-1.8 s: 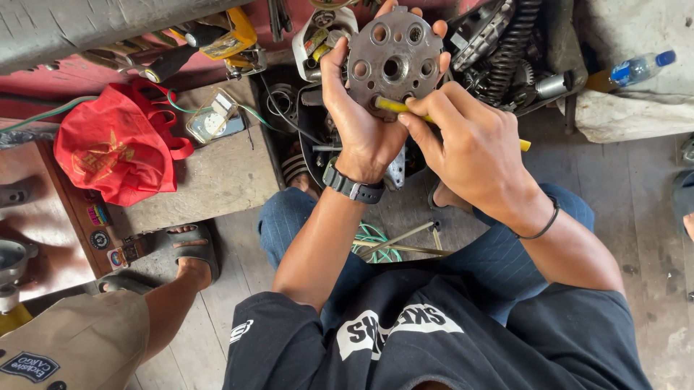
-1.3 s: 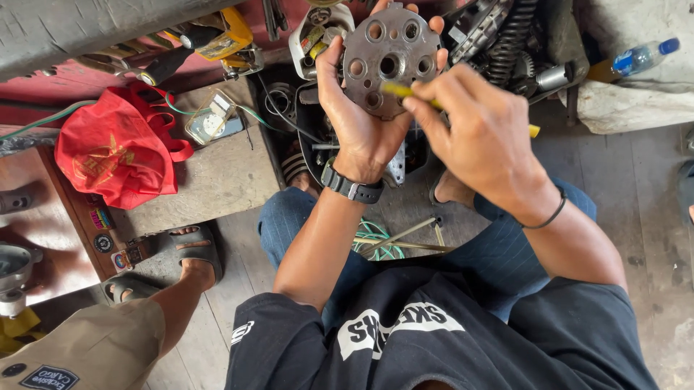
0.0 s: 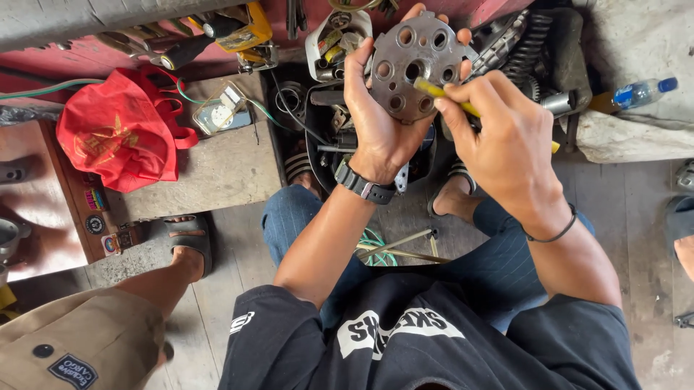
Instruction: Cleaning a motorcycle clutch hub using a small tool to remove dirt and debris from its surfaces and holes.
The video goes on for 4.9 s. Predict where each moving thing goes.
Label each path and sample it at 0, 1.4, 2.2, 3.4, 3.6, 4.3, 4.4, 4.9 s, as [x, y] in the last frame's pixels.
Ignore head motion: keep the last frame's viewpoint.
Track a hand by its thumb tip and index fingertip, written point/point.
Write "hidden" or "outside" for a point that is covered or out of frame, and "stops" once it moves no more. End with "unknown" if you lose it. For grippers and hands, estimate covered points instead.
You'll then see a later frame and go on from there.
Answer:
thin yellow cleaning tool: [470, 109] [444, 129] [445, 129] [444, 130] [475, 102] [470, 104] [471, 107] [449, 125]
right hand: [439, 101]/[453, 99] [419, 119]/[432, 117] [420, 122]/[435, 118] [417, 123]/[430, 126] [445, 95]/[459, 96] [439, 99]/[456, 100] [442, 98]/[455, 98] [426, 114]/[441, 113]

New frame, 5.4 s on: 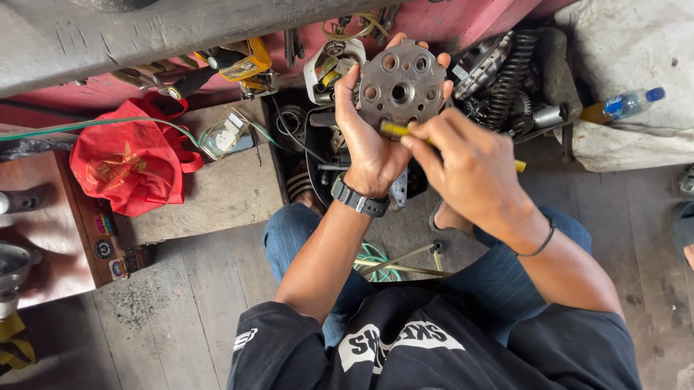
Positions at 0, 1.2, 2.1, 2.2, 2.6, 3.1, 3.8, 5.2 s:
thin yellow cleaning tool: [433, 142] [438, 140] [457, 121] [444, 134] [445, 134] [431, 146] [445, 134] [450, 127]
right hand: [410, 133]/[424, 136] [413, 131]/[429, 133] [429, 114]/[442, 113] [417, 125]/[432, 127] [416, 124]/[433, 126] [407, 136]/[423, 138] [417, 125]/[432, 126] [420, 122]/[435, 123]

